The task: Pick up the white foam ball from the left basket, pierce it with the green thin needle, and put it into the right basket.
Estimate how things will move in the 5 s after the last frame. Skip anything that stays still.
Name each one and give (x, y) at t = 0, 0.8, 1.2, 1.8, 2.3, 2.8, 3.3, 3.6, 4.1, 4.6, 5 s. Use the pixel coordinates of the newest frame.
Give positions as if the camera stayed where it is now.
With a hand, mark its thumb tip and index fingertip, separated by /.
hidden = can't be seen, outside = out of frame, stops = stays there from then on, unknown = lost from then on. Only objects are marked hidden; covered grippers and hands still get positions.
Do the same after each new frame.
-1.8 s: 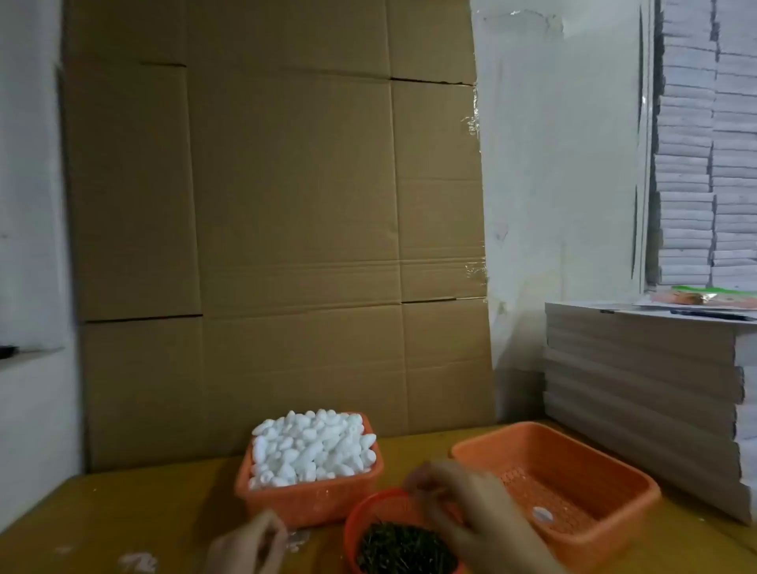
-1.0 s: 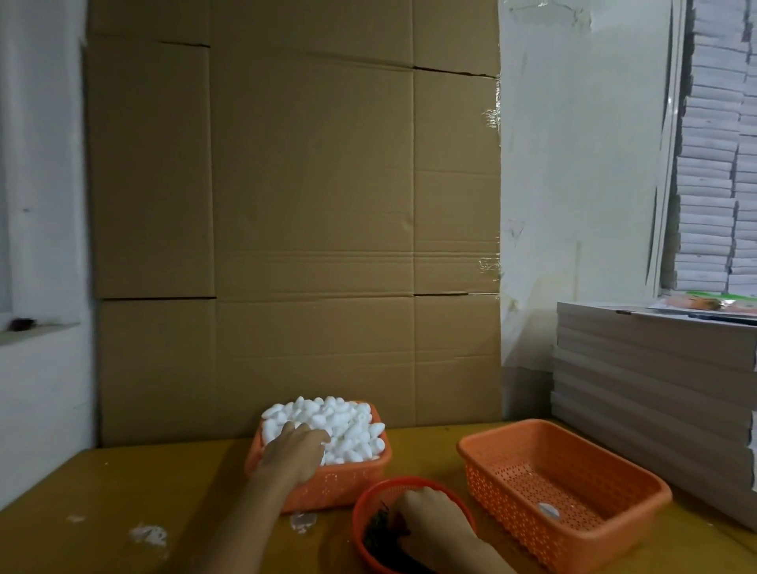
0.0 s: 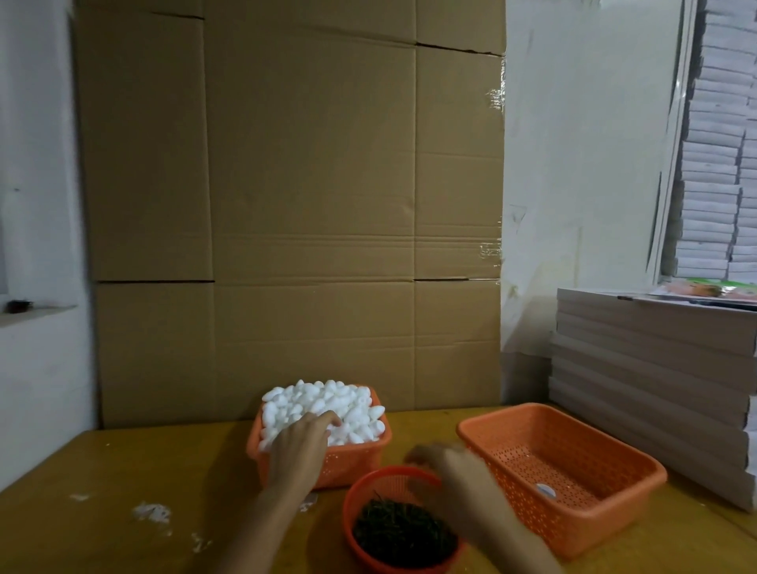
orange perforated rectangular basket: (559, 475) (491, 444) (464, 432) (449, 425) stops
white foam ball: hidden hidden hidden hidden hidden (342, 431) (349, 438) (350, 444) (359, 452) stops
left hand: (325, 421)/(338, 410) (328, 432)/(339, 417) (331, 430)/(343, 415) (339, 455)/(346, 439) (330, 434)/(341, 422) (347, 437)/(344, 420) (356, 441)/(355, 424) (360, 439)/(356, 428) (365, 454)/(355, 438) (361, 459)/(352, 442) (366, 463)/(357, 444)
right hand: (403, 475)/(398, 451) (443, 450)/(436, 445) (394, 433)/(396, 425) (396, 443)/(379, 408) (414, 440)/(396, 419) (393, 513)/(386, 504) (386, 500)/(382, 488) (385, 490)/(386, 485) (404, 477)/(402, 460) (399, 488)/(406, 472) (407, 489)/(404, 477)

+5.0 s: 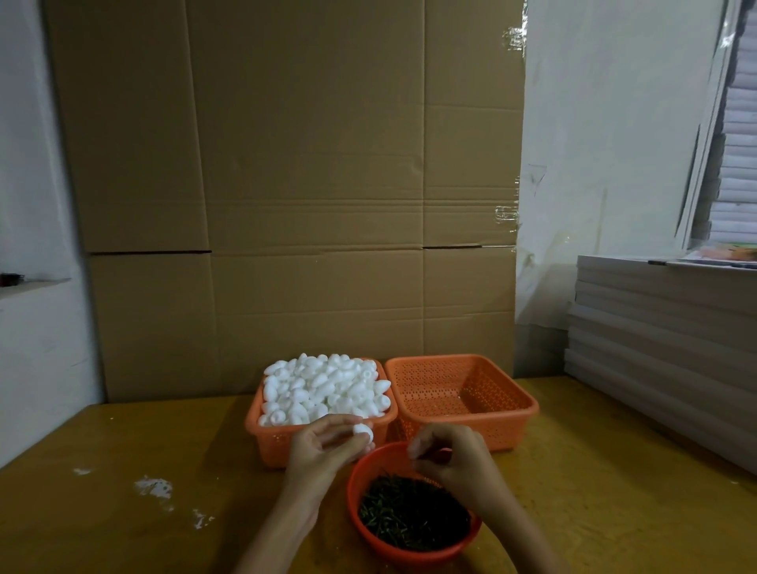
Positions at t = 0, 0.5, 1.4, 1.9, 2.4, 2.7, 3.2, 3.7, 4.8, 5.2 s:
left hand: (372, 439)/(362, 420) (371, 440)/(367, 414) (371, 441)/(360, 421) (368, 435)/(353, 405) (369, 435)/(359, 413) (364, 437)/(359, 416) (368, 436)/(358, 411) (365, 435)/(355, 407) (368, 445)/(361, 420) (369, 445)/(359, 421)
right hand: (416, 466)/(413, 455) (408, 466)/(403, 444) (412, 473)/(393, 446) (413, 469)/(393, 460) (407, 459)/(410, 469) (408, 470)/(402, 467) (408, 473)/(399, 465) (408, 465)/(395, 460) stops

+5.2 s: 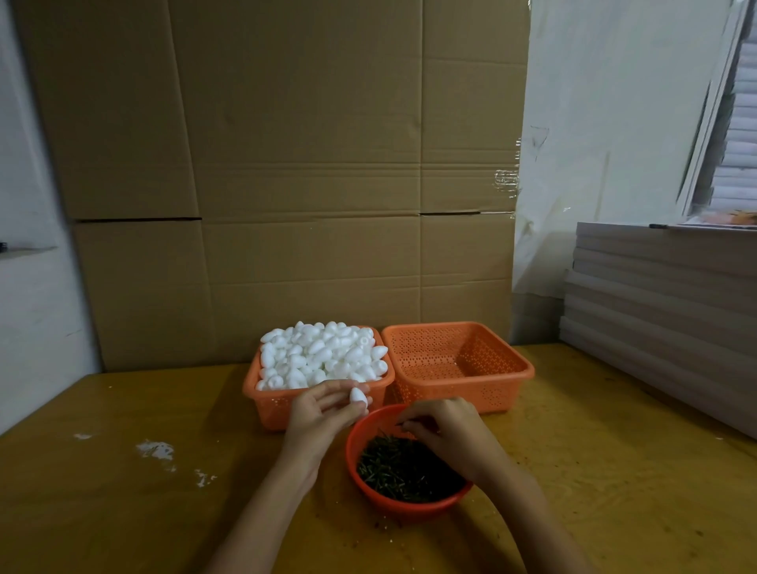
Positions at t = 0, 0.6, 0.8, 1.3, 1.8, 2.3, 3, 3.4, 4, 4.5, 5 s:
white foam ball: (358, 398) (362, 397) (363, 396) (367, 396) (368, 396) (370, 399) (374, 402) stops
thin green needle: (399, 425) (395, 433) (395, 430) (396, 418) (398, 405) stops
left hand: (366, 407)/(357, 384) (363, 406)/(360, 383) (369, 404)/(360, 381) (368, 405)/(362, 383) (369, 405)/(362, 381) (378, 405)/(372, 385) (386, 404)/(378, 385) (388, 405)/(379, 386) stops
right hand: (407, 423)/(394, 418) (405, 428)/(392, 424) (405, 426)/(392, 422) (408, 420)/(393, 413) (405, 409)/(403, 400) (407, 407)/(402, 397) (404, 408)/(401, 397) (403, 408)/(400, 396) (401, 409)/(399, 400) stops

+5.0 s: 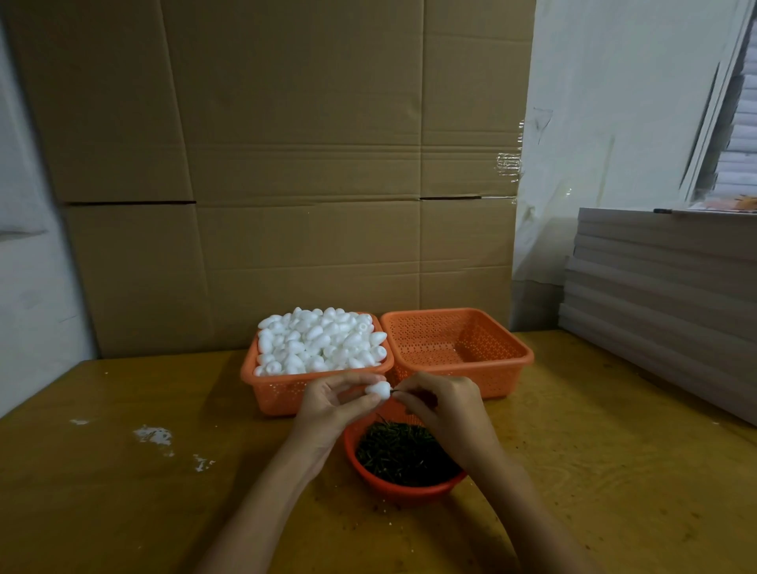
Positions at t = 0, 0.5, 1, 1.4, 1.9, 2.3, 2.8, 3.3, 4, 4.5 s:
white foam ball: (378, 389) (379, 388) (381, 384) (379, 385) (380, 383) (380, 383) (384, 381) (383, 381) (442, 332) (442, 347)
thin green needle: (393, 391) (390, 397) (391, 394) (392, 392) (391, 391) (391, 387) (389, 393) (387, 395) (449, 342) (450, 353)
left hand: (390, 393)/(382, 377) (381, 390)/(375, 372) (385, 389)/(379, 366) (384, 388)/(377, 367) (386, 391)/(380, 366) (384, 392)/(378, 370) (386, 388)/(378, 367) (384, 388)/(378, 367) (395, 394)/(396, 396) (393, 391)/(397, 397)
right hand: (396, 394)/(396, 388) (390, 397)/(390, 395) (392, 395)/(393, 395) (393, 398)/(390, 390) (395, 393)/(395, 387) (397, 390)/(395, 383) (388, 396)/(390, 397) (385, 399)/(386, 401) (450, 341)/(463, 357) (440, 343)/(467, 361)

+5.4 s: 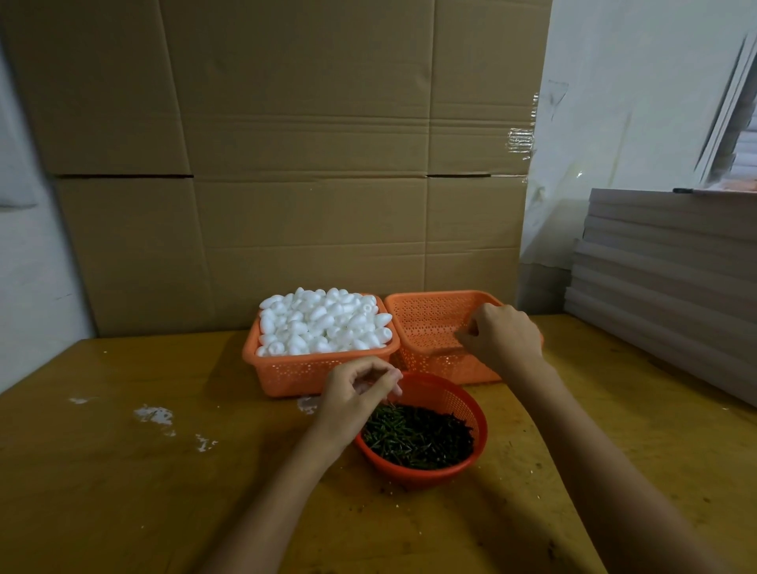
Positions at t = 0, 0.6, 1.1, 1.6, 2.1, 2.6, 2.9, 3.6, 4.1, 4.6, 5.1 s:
white foam ball: hidden hidden hidden (325, 325) (332, 337) (360, 363) stops
left hand: (398, 369)/(402, 378) (363, 352)/(365, 355) (312, 337)/(322, 327) (320, 329)/(321, 315) (336, 348)/(332, 328) (365, 372)/(360, 350) (364, 372)/(359, 347) (365, 372)/(362, 347) (362, 368)/(360, 343) (365, 374)/(359, 349) (366, 374)/(365, 352)
right hand: (461, 328)/(480, 337) (390, 398)/(391, 393) (395, 418)/(394, 412) (396, 418)/(395, 412) (400, 421)/(397, 413) (395, 418)/(397, 416) (394, 420)/(395, 418) stops

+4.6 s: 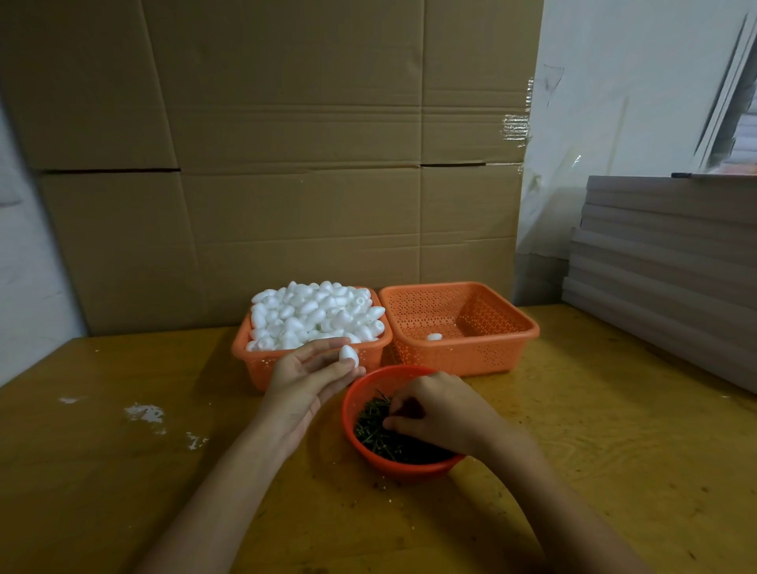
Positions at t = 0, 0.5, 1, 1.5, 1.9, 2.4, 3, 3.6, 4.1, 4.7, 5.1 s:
right hand: (385, 419)/(389, 415) (385, 419)/(389, 415) (386, 419)/(392, 414) (385, 423)/(392, 416) (388, 424)/(389, 415) (395, 421)/(384, 411) (395, 388)/(385, 374) (401, 382)/(389, 367) (414, 407)/(395, 400) (419, 409)/(397, 402) (414, 398)/(392, 380)

